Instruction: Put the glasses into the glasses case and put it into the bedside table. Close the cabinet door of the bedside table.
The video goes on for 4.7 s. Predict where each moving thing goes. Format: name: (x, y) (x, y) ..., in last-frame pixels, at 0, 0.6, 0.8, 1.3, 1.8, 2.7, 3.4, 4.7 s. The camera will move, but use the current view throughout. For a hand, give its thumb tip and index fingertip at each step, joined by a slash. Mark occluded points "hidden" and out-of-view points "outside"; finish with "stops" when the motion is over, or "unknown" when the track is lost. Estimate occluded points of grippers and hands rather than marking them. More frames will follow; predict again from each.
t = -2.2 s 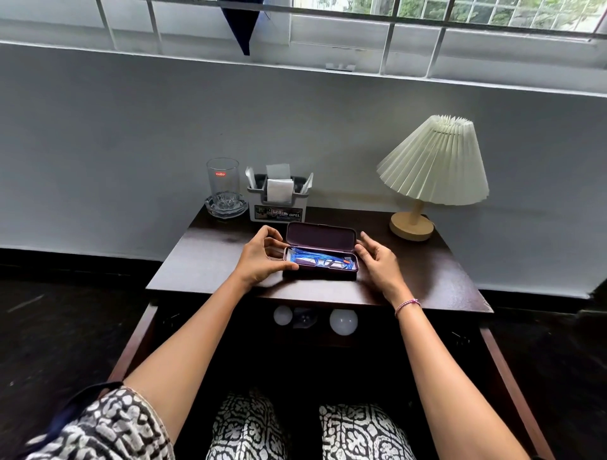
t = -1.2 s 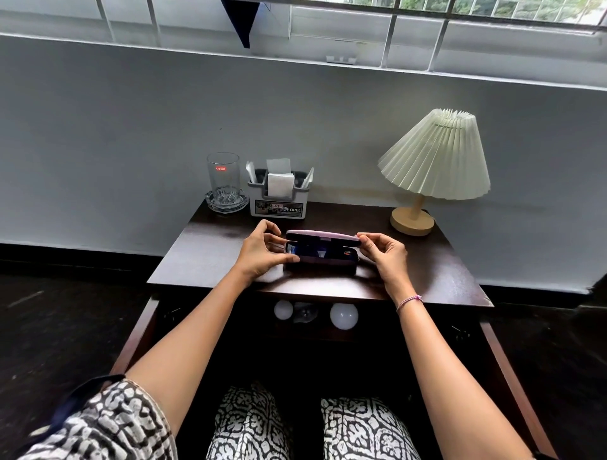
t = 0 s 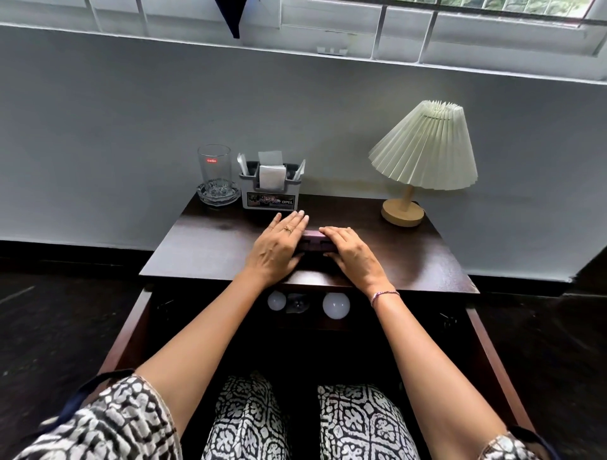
purple glasses case: (315, 241) (314, 241) (315, 240) (316, 238) (315, 271) (304, 317) (303, 307) hidden
left hand: (300, 251)/(303, 214) (294, 245)/(305, 221) (293, 248)/(304, 226) (294, 246)/(306, 226) (297, 282)/(306, 260) (281, 327)/(293, 310) (283, 319)/(291, 307) (307, 346)/(300, 312)
right hand: (332, 252)/(323, 228) (330, 251)/(323, 227) (330, 250)/(323, 227) (333, 249)/(328, 227) (336, 280)/(327, 259) (319, 327)/(309, 308) (321, 319)/(311, 296) (310, 347)/(313, 318)

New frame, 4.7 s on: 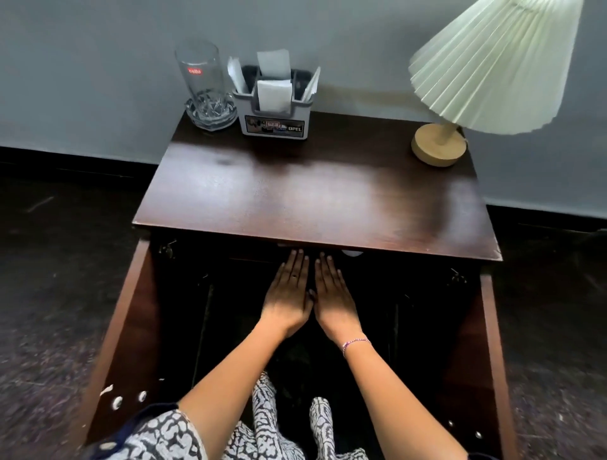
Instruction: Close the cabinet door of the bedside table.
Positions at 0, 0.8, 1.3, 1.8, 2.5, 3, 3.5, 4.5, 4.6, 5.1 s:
left wooden cabinet door: (121, 341) (121, 341) (121, 341) (121, 341) (142, 348) (169, 335) (186, 321) (246, 275) (247, 276) (249, 261)
right wooden cabinet door: (482, 365) (482, 365) (482, 365) (482, 365) (459, 372) (443, 352) (425, 342) (389, 294) (385, 292) (378, 274)
left hand: (309, 290)/(304, 256) (317, 359)/(304, 277) outside/(280, 433) outside/(171, 411) outside/(117, 419) (175, 405)/(182, 389) (208, 380)/(193, 365) (283, 309)/(268, 313) (280, 306)/(271, 306) (288, 280)/(279, 281)
right hand: (312, 289)/(318, 261) (350, 364)/(375, 302) outside/(477, 452) outside/(508, 457) outside/(468, 436) (430, 428)/(459, 408) (391, 393)/(394, 384) (357, 325)/(351, 318) (354, 320)/(350, 311) (333, 282)/(331, 279)

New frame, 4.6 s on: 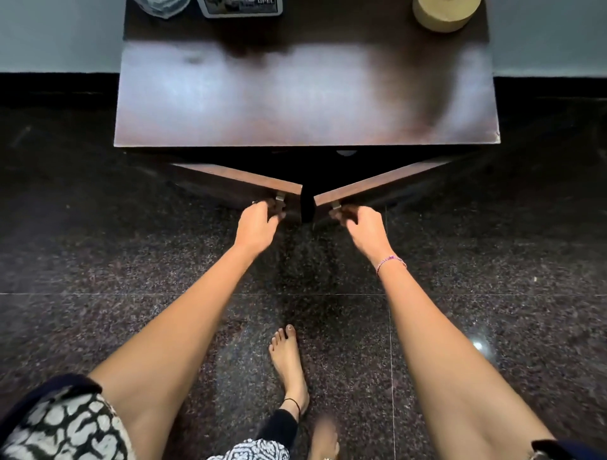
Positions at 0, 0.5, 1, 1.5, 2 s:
left wooden cabinet door: (243, 188) (243, 173) stops
right wooden cabinet door: (379, 189) (373, 172) (373, 170) (375, 173) (378, 173)
left hand: (277, 212)/(270, 213) (282, 188)/(275, 189) (284, 177)/(281, 179) (285, 179)/(283, 183) (276, 181)/(276, 183)
right hand: (348, 218)/(345, 210) (327, 185)/(325, 182) (328, 176)/(328, 175) (329, 177)/(328, 176) (332, 180)/(332, 181)

